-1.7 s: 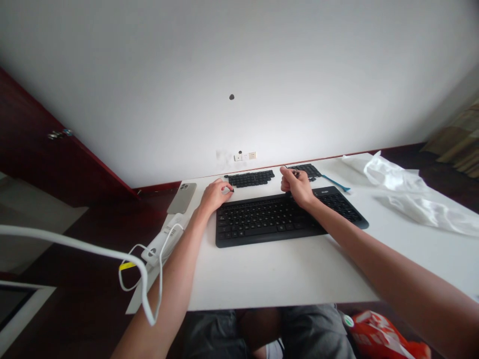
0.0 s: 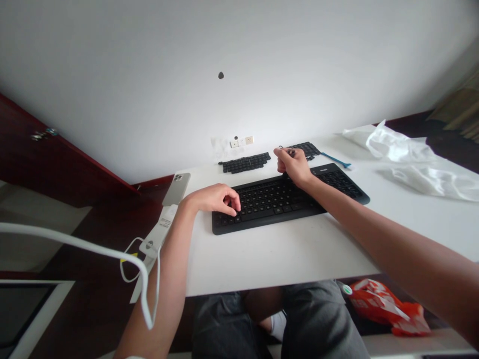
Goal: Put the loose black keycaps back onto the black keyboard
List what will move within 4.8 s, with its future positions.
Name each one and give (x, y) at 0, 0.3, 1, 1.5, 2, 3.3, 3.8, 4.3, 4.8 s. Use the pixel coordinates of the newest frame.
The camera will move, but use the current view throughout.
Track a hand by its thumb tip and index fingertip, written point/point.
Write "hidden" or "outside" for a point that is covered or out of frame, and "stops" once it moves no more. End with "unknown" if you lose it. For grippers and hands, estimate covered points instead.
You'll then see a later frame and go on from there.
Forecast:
black-handled keycap puller: (290, 155) (290, 154) (290, 155) (290, 155) (283, 157) (230, 195) (230, 194) (230, 198) (238, 185)
left hand: (235, 215)/(238, 214) (236, 216)/(239, 215) (240, 215)/(241, 212) (240, 213)/(237, 211) (225, 170)/(213, 181) (225, 174)/(215, 182) stops
right hand: (274, 150)/(285, 164) (273, 150)/(285, 165) (273, 151)/(283, 166) (274, 152)/(283, 166) (264, 155)/(282, 166) (212, 197)/(232, 208) (214, 197)/(231, 209) (213, 201)/(232, 212) (219, 186)/(238, 197)

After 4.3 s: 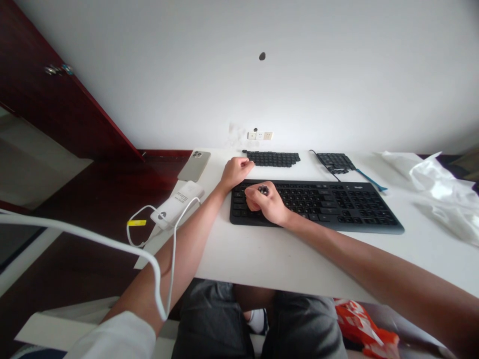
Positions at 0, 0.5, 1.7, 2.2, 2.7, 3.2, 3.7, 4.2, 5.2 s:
black-handled keycap puller: (263, 190) (277, 179) (303, 158) stops
black keycap: hidden hidden (249, 159) (248, 163) (247, 165) (249, 165) (247, 183) (246, 194) (247, 196)
left hand: (253, 164)/(242, 170) (253, 164)/(241, 170) (246, 167)/(250, 159) (246, 169)/(248, 160) (247, 169)/(249, 166) (250, 169)/(250, 165) (252, 193)/(252, 190) (248, 203)/(247, 200) (251, 203)/(248, 200)
right hand: (245, 189)/(261, 206) (257, 175)/(272, 192) (290, 153)/(295, 168) stops

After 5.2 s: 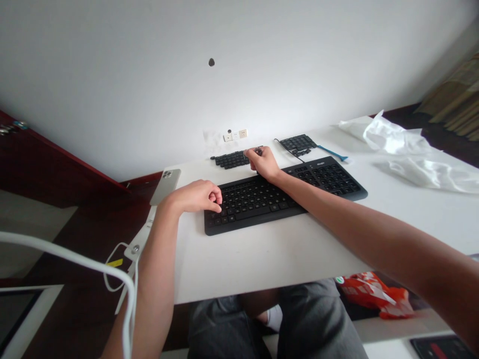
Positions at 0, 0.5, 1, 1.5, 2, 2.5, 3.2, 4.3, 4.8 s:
black-handled keycap puller: (258, 153) (258, 153) (258, 152) (258, 152) (258, 152) (258, 153) (241, 162) (207, 184) (206, 189)
left hand: (220, 211)/(218, 208) (221, 209)/(218, 207) (221, 210)/(218, 208) (222, 206)/(219, 208) (222, 208)/(219, 206) (211, 160)/(201, 175) (206, 160)/(202, 175) (208, 165)/(201, 176) (208, 165)/(201, 176)
right hand: (245, 152)/(255, 163) (246, 152)/(256, 162) (246, 152)/(256, 161) (245, 152)/(256, 162) (246, 152)/(257, 160) (245, 151)/(255, 162) (229, 142)/(240, 153) (186, 187)/(210, 198) (188, 188)/(209, 201)

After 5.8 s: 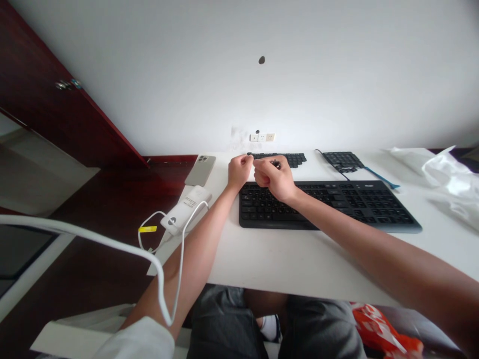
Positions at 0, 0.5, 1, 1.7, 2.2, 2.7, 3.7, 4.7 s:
black-handled keycap puller: (275, 166) (292, 166) stops
black keycap: hidden hidden (255, 160) (251, 162) (250, 165) (252, 161) (246, 183) (247, 188)
left hand: (251, 158)/(244, 167) (246, 152)/(244, 167) (248, 161)/(253, 156) (248, 168)/(251, 159) (251, 167)/(252, 164) (251, 165)/(253, 161) (256, 188)/(254, 186) (256, 194)/(252, 192)
right hand: (254, 161)/(271, 179) (283, 152)/(295, 162) stops

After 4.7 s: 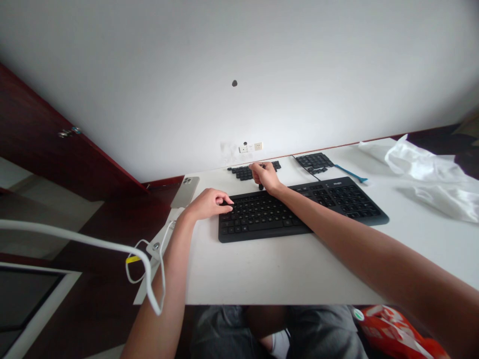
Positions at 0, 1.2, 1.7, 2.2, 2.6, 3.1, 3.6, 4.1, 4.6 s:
left hand: (232, 208)/(231, 206) (230, 209)/(232, 205) (230, 208)/(231, 204) (228, 198)/(228, 197) (232, 208)/(231, 205) (233, 213)/(232, 211) (233, 212)/(232, 211) (233, 213)/(232, 210) (235, 204)/(233, 202)

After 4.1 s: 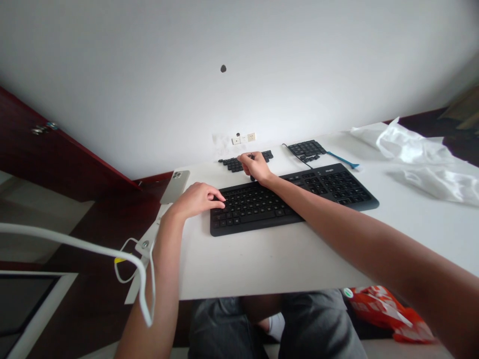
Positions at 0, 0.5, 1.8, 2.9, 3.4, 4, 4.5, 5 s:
black-handled keycap puller: (252, 169) (253, 168) (215, 185) (216, 176) (218, 170) (217, 184) stops
left hand: (225, 206)/(224, 203) (226, 197)/(225, 195) (212, 169)/(216, 182) unknown
right hand: (239, 158)/(248, 168) (239, 158)/(249, 167) (198, 187)/(218, 196) (196, 181)/(215, 190) (200, 172)/(221, 181) (200, 185)/(219, 194) stops

